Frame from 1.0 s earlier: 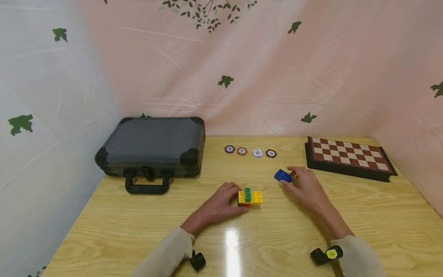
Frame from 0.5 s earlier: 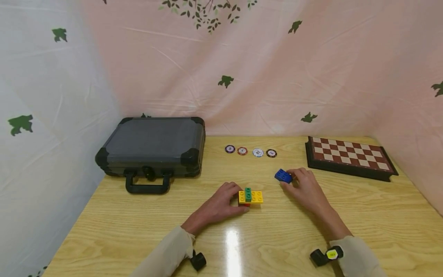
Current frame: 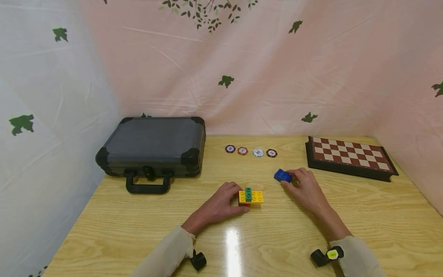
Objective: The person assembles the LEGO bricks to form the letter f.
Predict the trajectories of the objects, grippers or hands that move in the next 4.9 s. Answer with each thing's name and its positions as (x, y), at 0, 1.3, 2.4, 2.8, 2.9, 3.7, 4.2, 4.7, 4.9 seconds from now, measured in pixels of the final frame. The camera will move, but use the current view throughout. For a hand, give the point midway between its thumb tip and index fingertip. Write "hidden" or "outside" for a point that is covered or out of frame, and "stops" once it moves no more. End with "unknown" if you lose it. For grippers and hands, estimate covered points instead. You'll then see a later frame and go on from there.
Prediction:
blue curved LEGO brick: (282, 176) (263, 182) (255, 189) stops
right hand: (285, 177) (267, 184) (258, 191) stops

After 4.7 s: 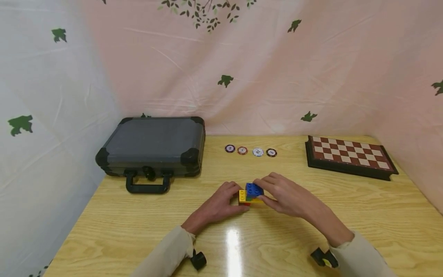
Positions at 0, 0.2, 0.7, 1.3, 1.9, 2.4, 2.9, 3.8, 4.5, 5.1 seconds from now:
blue curved LEGO brick: (254, 189) (254, 189) (254, 190) (254, 190) (255, 190) (254, 190) (254, 189) (254, 177) (255, 174) hidden
yellow, green and red LEGO stack: (248, 199) (248, 199) (249, 200) (248, 200) (249, 200) (248, 200) (249, 199) (249, 191) (250, 188) hidden
left hand: (248, 201) (248, 201) (248, 202) (248, 201) (248, 201) (247, 199) (242, 196) (242, 187) (244, 184) unknown

